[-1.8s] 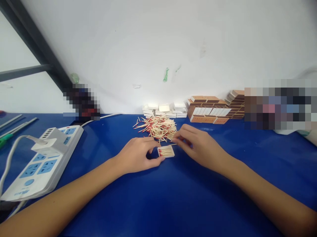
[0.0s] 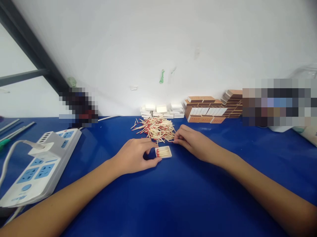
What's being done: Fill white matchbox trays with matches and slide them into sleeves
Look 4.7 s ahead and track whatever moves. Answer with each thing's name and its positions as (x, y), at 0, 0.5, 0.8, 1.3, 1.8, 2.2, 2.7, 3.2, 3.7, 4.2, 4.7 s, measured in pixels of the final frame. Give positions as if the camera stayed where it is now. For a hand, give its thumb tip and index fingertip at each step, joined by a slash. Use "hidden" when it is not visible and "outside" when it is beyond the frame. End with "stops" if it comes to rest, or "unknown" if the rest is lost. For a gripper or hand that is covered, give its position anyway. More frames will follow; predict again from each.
right hand: (175, 140)/(176, 143) (167, 150)/(168, 153) (167, 152)/(168, 154) (167, 150)/(170, 153) (180, 132)/(181, 134) (176, 137)/(177, 138) (173, 144)/(174, 146) (178, 136)/(178, 136) (178, 135)/(178, 138) (175, 138)/(174, 139) (174, 142)/(174, 144)

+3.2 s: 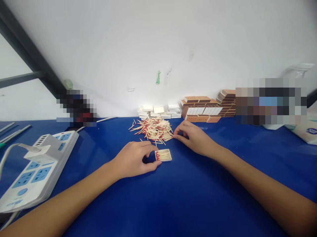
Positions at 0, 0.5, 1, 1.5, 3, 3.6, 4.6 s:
white matchbox tray with matches: (163, 155) (159, 150) (163, 155) (164, 155) (163, 153) (161, 148) (163, 156)
left hand: (159, 161)/(159, 153) (156, 155)/(155, 149) (159, 160)/(160, 152) (159, 162)/(159, 154) (158, 160)/(159, 151) (159, 155)/(157, 147) (159, 162)/(159, 155)
right hand: (175, 136)/(175, 136) (175, 136)/(175, 138) (172, 138)/(171, 139) (172, 142)/(172, 144) (168, 143)/(159, 143) (161, 142)/(164, 144) (168, 141)/(163, 140)

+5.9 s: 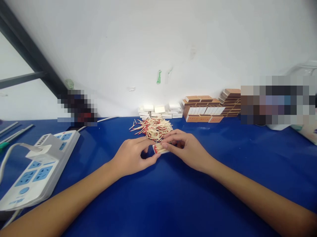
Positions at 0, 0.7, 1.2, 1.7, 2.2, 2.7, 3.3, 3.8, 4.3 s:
white matchbox tray with matches: (161, 149) (163, 154) (162, 155) (162, 154) (160, 146) (163, 155) (162, 153) (164, 157) (161, 152)
red-tipped match: hidden (169, 141) (169, 143) (167, 140) (162, 140) hidden hidden hidden hidden
left hand: (158, 154)/(157, 146) (159, 160)/(159, 152) (159, 161)/(159, 152) (159, 159)/(158, 152) (157, 152)/(156, 146) (159, 160)/(159, 152) (159, 157)/(158, 151) (160, 163)/(160, 155) (158, 157)/(158, 151)
right hand: (163, 143)/(162, 145) (172, 141)/(175, 141) (173, 143)/(175, 144) (171, 141)/(170, 143) (165, 139)/(165, 139) (171, 141)/(172, 143) (166, 148)/(166, 151) (174, 139)/(175, 140) (175, 139)/(177, 142)

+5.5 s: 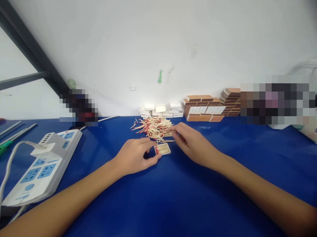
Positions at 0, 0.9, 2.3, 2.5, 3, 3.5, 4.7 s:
white matchbox tray with matches: (162, 149) (166, 156) (163, 153) (163, 153) (165, 156) (165, 157) (162, 150)
red-tipped match: (169, 141) (167, 142) (163, 152) hidden hidden hidden hidden
left hand: (159, 154)/(158, 148) (162, 162)/(161, 153) (160, 159)/(159, 152) (160, 159)/(159, 151) (161, 161)/(160, 153) (162, 163)/(161, 155) (159, 155)/(158, 148)
right hand: (173, 135)/(166, 134) (171, 141)/(173, 143) (168, 151)/(170, 155) (167, 151)/(168, 154) (174, 137)/(176, 140) (177, 134)/(179, 137) (181, 133)/(183, 137)

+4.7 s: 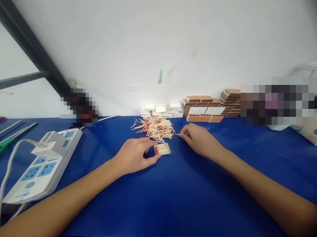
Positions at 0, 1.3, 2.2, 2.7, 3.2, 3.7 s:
white matchbox tray with matches: (162, 149) (164, 153) (163, 153) (163, 153) (170, 142) (169, 131)
brown matchbox sleeve: (233, 92) (233, 92) (160, 138) (153, 134) (154, 139) (154, 135)
left hand: (159, 155)/(157, 148) (160, 158)/(159, 151) (164, 151)/(160, 136) (154, 141)/(150, 129) (153, 147)/(154, 133) (154, 142)/(153, 131)
right hand: (181, 133)/(183, 137) (224, 95)/(239, 93) (160, 149)/(170, 145) (169, 161)/(170, 148) (176, 148)/(173, 138) (172, 137)/(172, 128)

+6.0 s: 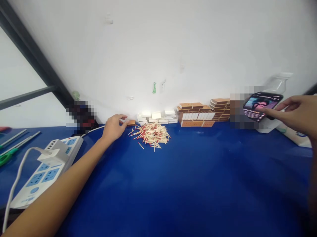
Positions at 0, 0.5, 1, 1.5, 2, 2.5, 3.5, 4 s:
empty white matchbox tray: (146, 114) (146, 114) (146, 114) (146, 114) (145, 114) (153, 122) (163, 165) (159, 157)
left hand: (129, 121)/(128, 119) (133, 135)/(130, 137) (136, 138)/(133, 138) (141, 119)/(143, 117) (143, 115)/(144, 115) (148, 125)/(148, 126) (161, 172)/(162, 163) (158, 164)/(157, 156)

